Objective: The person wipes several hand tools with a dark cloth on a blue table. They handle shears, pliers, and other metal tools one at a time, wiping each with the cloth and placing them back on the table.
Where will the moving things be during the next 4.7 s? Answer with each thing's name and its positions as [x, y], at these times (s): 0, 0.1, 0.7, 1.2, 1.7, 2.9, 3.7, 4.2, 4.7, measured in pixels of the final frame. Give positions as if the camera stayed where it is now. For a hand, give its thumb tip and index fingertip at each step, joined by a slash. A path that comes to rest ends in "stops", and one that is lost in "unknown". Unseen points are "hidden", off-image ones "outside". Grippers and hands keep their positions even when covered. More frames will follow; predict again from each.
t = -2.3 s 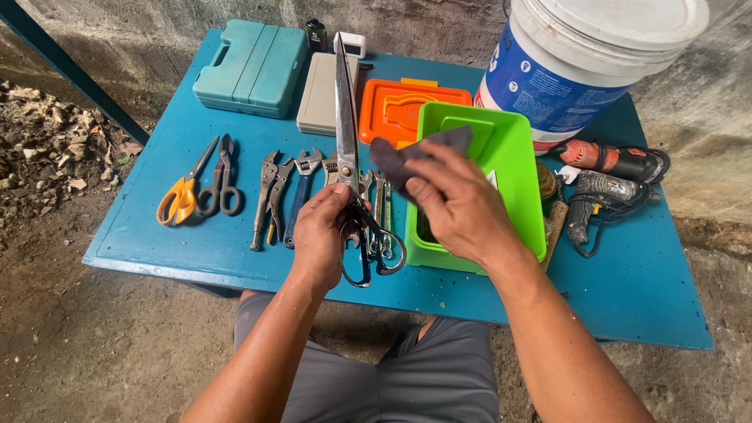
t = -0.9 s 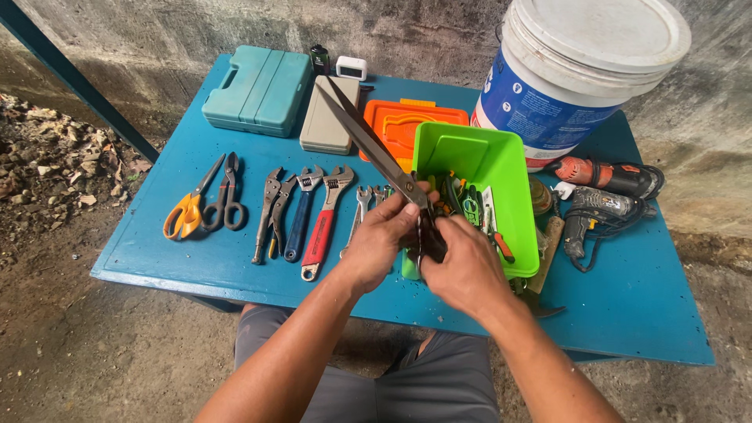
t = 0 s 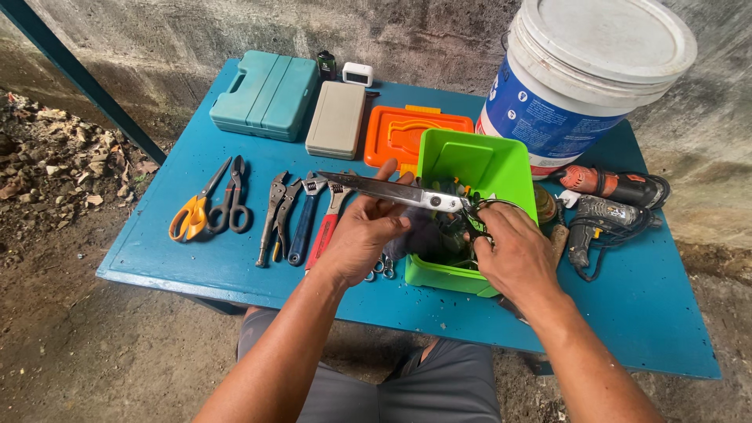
large steel shears with black handles: [437, 201] [437, 200] [440, 198] [455, 181] [451, 184] [437, 195] [409, 210] [407, 208] [400, 212]
dark cloth: [409, 235] [409, 235] [409, 233] [419, 224] [418, 223] [395, 280] stops
left hand: [398, 228]/[392, 167] [400, 226]/[397, 165] [406, 229]/[412, 182] [411, 224]/[405, 219] [411, 225]/[404, 209] [424, 233]/[414, 197] [427, 234]/[423, 195] [421, 231]/[420, 197] [419, 234]/[421, 202]
right hand: [478, 234]/[481, 206] [468, 244]/[484, 208] [464, 244]/[487, 209] [450, 244]/[478, 213] [444, 249]/[471, 219] [442, 260]/[473, 216] [440, 270]/[461, 218] [446, 265]/[452, 236] [447, 267]/[451, 238]

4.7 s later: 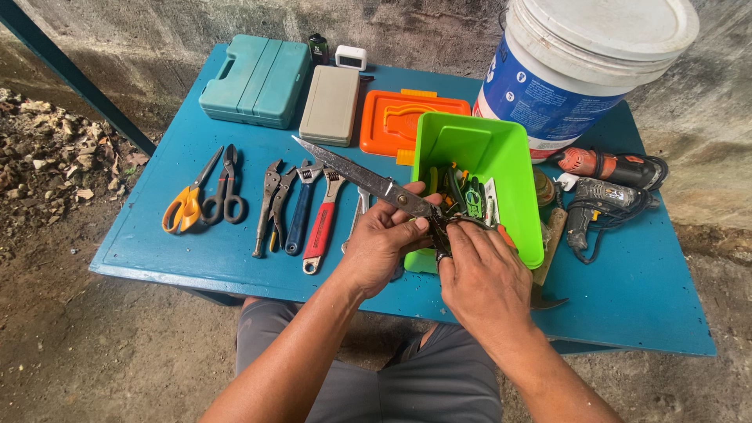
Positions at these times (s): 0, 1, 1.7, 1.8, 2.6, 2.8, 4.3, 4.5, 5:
large steel shears with black handles: [402, 199] [405, 203] [407, 195] [404, 193] [408, 192] [409, 199] [325, 182] [317, 182] [271, 174]
left hand: [422, 220]/[422, 188] [415, 231]/[421, 198] [416, 220]/[416, 182] [413, 219]/[413, 179] [414, 219]/[418, 186] [413, 222]/[416, 190] [330, 212]/[334, 197] [319, 208]/[319, 195] [266, 193]/[272, 197]
right hand: [450, 253]/[455, 224] [449, 241]/[456, 219] [443, 254]/[438, 232] [448, 251]/[440, 230] [436, 253]/[432, 228] [432, 243]/[434, 228] [353, 224]/[344, 211] [336, 228]/[332, 213] [274, 211]/[282, 201]

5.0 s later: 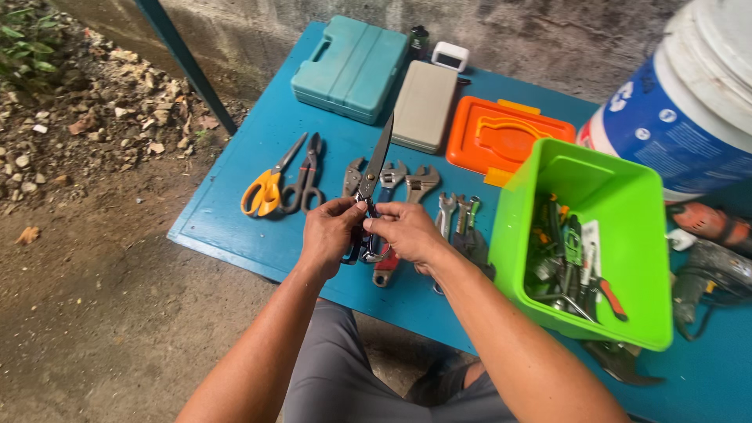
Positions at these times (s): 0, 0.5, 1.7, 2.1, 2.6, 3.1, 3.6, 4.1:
large steel shears with black handles: [369, 182] [317, 169] [282, 162] stops
green plastic tool bin: [584, 243] [584, 243] [584, 243] [584, 243] [584, 243] [584, 243] [591, 254] [614, 274]
orange-handled scissors: [271, 180] [271, 170] [260, 146] [264, 159] stops
left hand: [362, 203]/[364, 206] [280, 189]/[258, 163] [285, 171]/[269, 153] [379, 171]/[380, 200] [546, 241]/[516, 213] [540, 251]/[544, 207] [550, 280]/[545, 229] [563, 279]/[540, 285]
right hand: [367, 224]/[372, 211] [319, 204]/[318, 200] [315, 177]/[322, 186] [408, 189]/[412, 190] [640, 245]/[640, 241] [686, 275]/[664, 278] [670, 295]/[666, 286] [698, 299]/[694, 290]

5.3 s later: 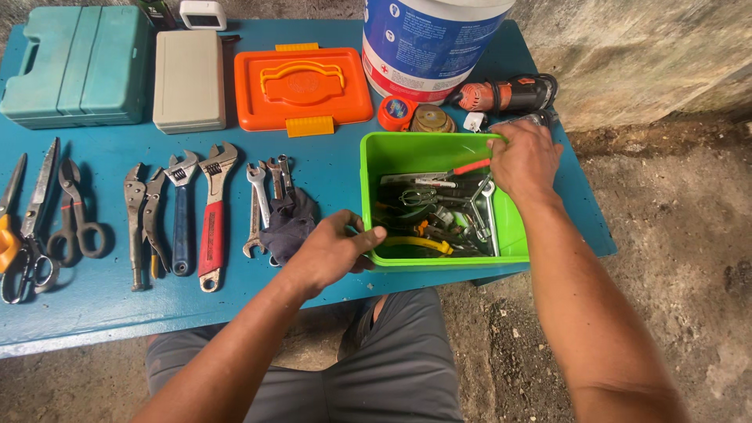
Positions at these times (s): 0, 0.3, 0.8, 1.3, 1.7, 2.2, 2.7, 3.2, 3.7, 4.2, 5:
dark cloth: [289, 226] [289, 226] [289, 226] [289, 226] [302, 214] [328, 185] [319, 228] [362, 284] [365, 309] [393, 372] [345, 331]
green plastic tool bin: [452, 200] [458, 198] [491, 196] [504, 200] stops
left hand: [383, 228]/[368, 239] [364, 206]/[371, 203] [413, 208]/[407, 205] [373, 207]/[364, 195] [318, 239]/[304, 211] [291, 159]/[319, 159] [290, 187]/[307, 190] [355, 239]/[361, 225] [338, 259]/[325, 224] [382, 272]/[372, 271] [359, 279]/[334, 193]
right hand: [492, 141]/[492, 131] [528, 169]/[538, 149] [573, 164]/[575, 148] [409, 190]/[427, 165] [385, 209]/[398, 181] [321, 226]/[349, 188] [337, 239]/[340, 225] [369, 239]/[357, 232] [414, 228]/[406, 249] [388, 266]/[383, 259] [367, 257]/[368, 241]

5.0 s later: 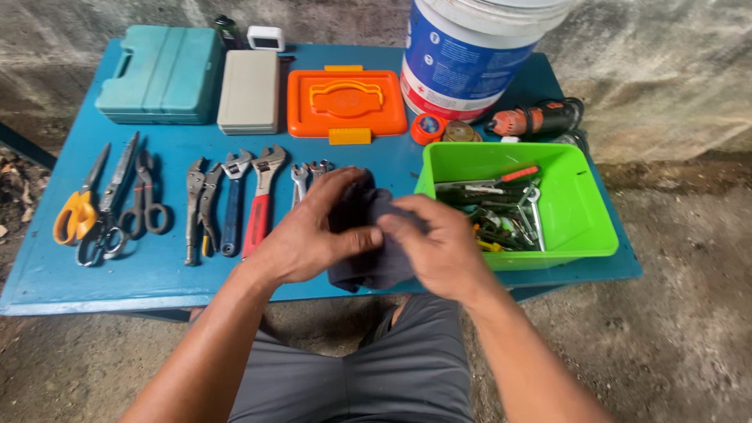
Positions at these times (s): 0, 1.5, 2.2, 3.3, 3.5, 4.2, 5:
dark cloth: [370, 235] [353, 226] [358, 251] [581, 152] [579, 165] [564, 195] [376, 255]
long-nose pliers with teal handles: hidden hidden hidden hidden hidden [465, 158] [367, 202]
left hand: [378, 236]/[363, 170] [309, 216]/[291, 202] [332, 217]/[351, 220] [461, 217]/[461, 211] [457, 221]/[457, 217] [426, 174]/[431, 203] [344, 225]/[354, 243]
right hand: [385, 222]/[386, 213] [407, 194]/[405, 183] [368, 234]/[351, 236] [637, 154]/[600, 128] [636, 166]/[603, 145] [616, 192]/[575, 158] [376, 239]/[365, 217]

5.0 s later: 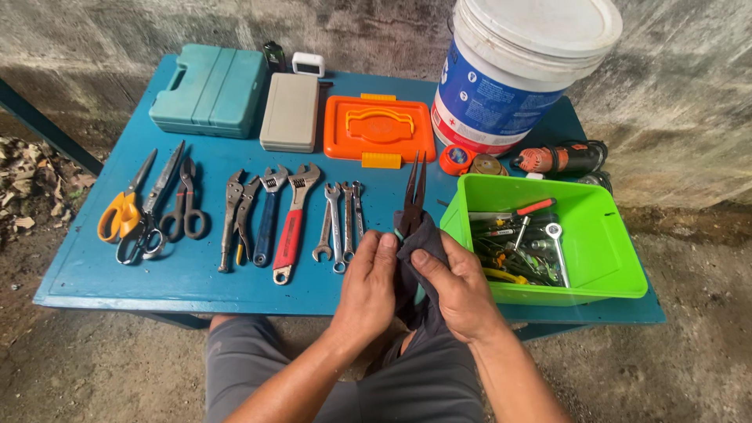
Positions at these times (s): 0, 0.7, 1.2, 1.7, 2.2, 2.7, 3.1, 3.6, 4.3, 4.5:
dark cloth: [423, 268] [417, 262] [408, 257] [425, 259] [426, 270] [421, 260] [415, 260] [410, 264] [363, 249] [372, 270]
long-nose pliers with teal handles: [411, 219] [400, 207] [385, 204] [402, 192] [406, 199] [401, 191] [380, 203] [346, 211] [337, 193] [339, 200]
left hand: [390, 238]/[394, 256] [389, 229]/[395, 247] [375, 225]/[386, 238] [391, 220]/[397, 218] [399, 225]/[404, 222] [391, 219]/[399, 218] [372, 215]/[387, 216] [348, 217]/[360, 205] [337, 195]/[352, 193] [336, 198]/[355, 197]
right hand: [419, 254]/[407, 233] [421, 232]/[402, 225] [408, 254]/[397, 227] [437, 235]/[419, 214] [437, 249]/[419, 228] [425, 233]/[409, 215] [402, 253]/[401, 225] [419, 254]/[406, 233] [361, 232]/[362, 212] [378, 235]/[357, 217]

